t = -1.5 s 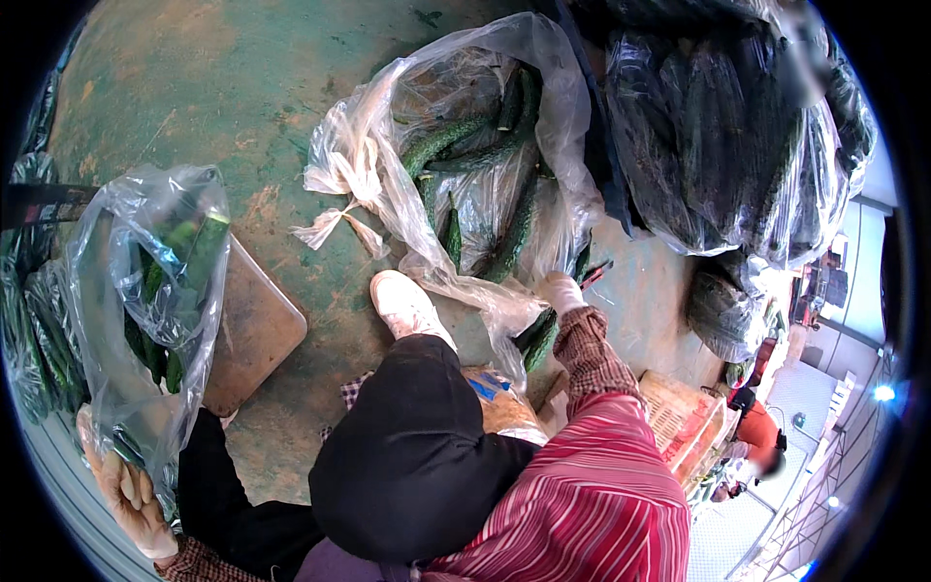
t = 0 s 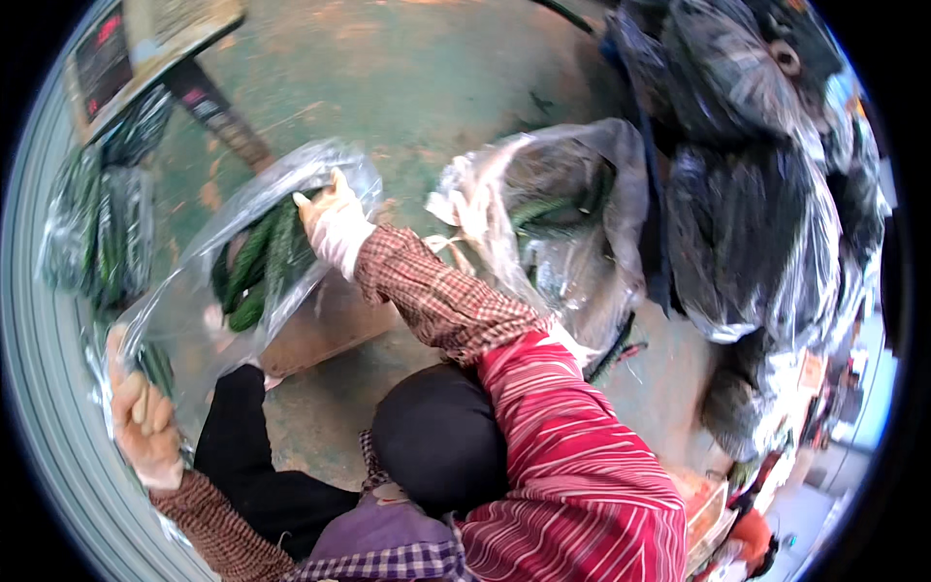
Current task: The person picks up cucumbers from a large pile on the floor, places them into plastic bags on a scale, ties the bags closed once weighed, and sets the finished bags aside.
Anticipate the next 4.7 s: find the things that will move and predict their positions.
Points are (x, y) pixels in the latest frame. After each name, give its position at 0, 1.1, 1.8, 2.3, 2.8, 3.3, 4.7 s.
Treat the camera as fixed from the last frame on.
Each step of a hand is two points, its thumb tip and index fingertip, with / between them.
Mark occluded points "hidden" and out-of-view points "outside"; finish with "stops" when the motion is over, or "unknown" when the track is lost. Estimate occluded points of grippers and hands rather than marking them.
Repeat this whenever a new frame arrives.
clear plastic bag of cucumbers: (255, 262) (249, 263) (220, 283) (219, 251) (215, 261) (230, 247) (187, 268)
long curved cucumber: (585, 214) (480, 242) hidden hidden hidden hidden hidden
left hand: (129, 382)/(117, 333) (146, 353)/(138, 302) (111, 377)/(110, 326) (111, 346)/(97, 306) (163, 357)/(159, 335) (123, 348)/(128, 324) (105, 370)/(96, 317)
right hand: (315, 216)/(311, 204) (549, 250)/(515, 209) (307, 138)/(296, 135) (264, 206)/(247, 195) (248, 182)/(252, 176) (299, 182)/(289, 169) (218, 306)/(196, 287)

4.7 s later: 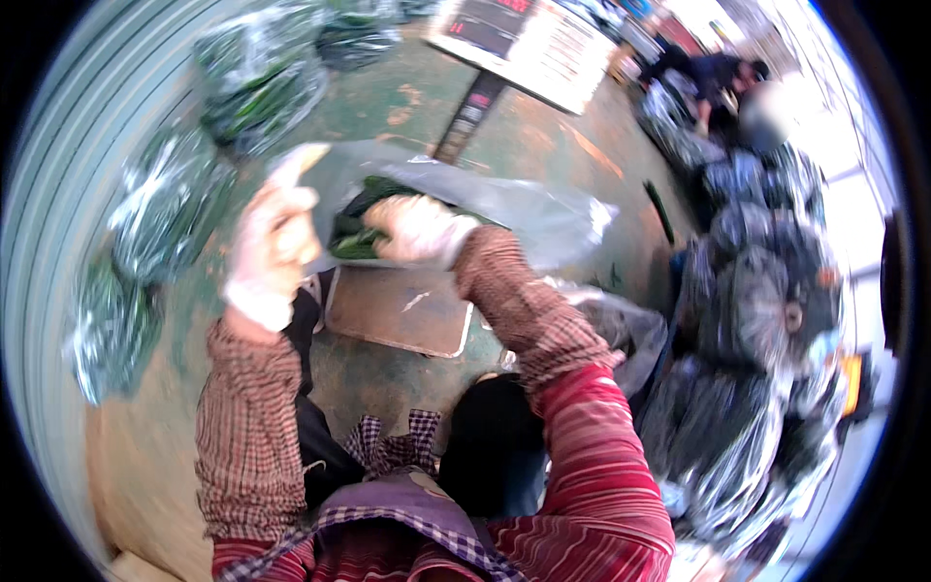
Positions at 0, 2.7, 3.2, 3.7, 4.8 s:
clear plastic bag of cucumbers: (422, 207) hidden (435, 252) (422, 263) (450, 256)
large whitish knotted plastic bag: (611, 327) (537, 375) (556, 362) stops
thick green cucumber: hidden (548, 344) (556, 346) (634, 381) hidden
right hand: (383, 246)/(369, 217) (597, 408)/(595, 407) (566, 333)/(569, 319) (652, 362)/(648, 357) (586, 374)/(582, 373)

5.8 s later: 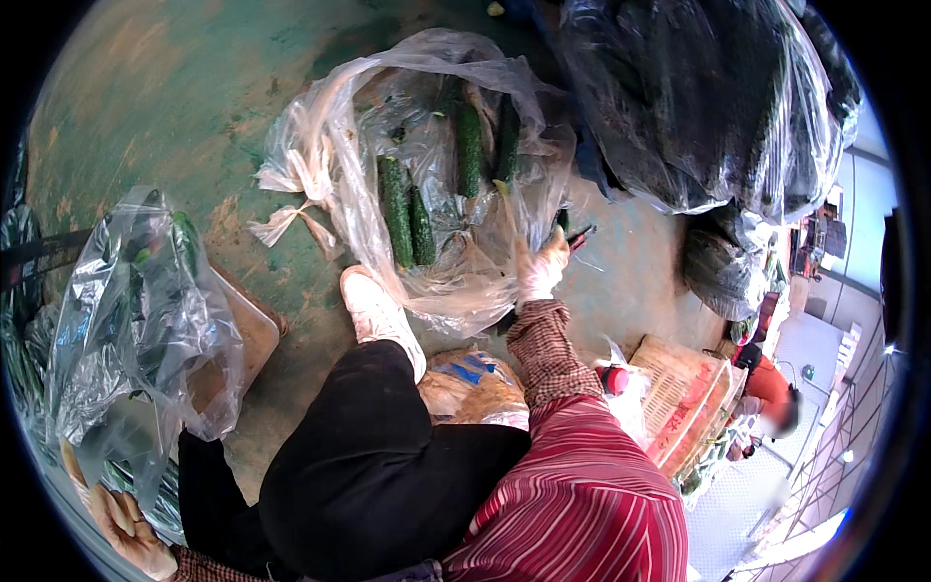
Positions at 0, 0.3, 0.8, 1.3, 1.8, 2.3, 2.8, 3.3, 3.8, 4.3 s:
clear plastic bag of cucumbers: (143, 327) (141, 329) (140, 323) (145, 326) (127, 302) (136, 229) (141, 222) (116, 315) (104, 324) (104, 324)
large whitish knotted plastic bag: (422, 175) (421, 163) (391, 148) (424, 168) (610, 254) (782, 487) (678, 455) hidden hidden hidden
left hand: (105, 512)/(90, 487) (99, 490)/(87, 464) (99, 471)/(82, 435) (102, 488)/(86, 450) (83, 430)/(76, 410) (65, 274)/(67, 266) (88, 302)/(93, 302) unknown
right hand: (520, 239)/(560, 228) (446, 187)/(440, 184) (414, 60)/(434, 71) (445, 132)/(442, 125) (762, 177)/(754, 179) unknown

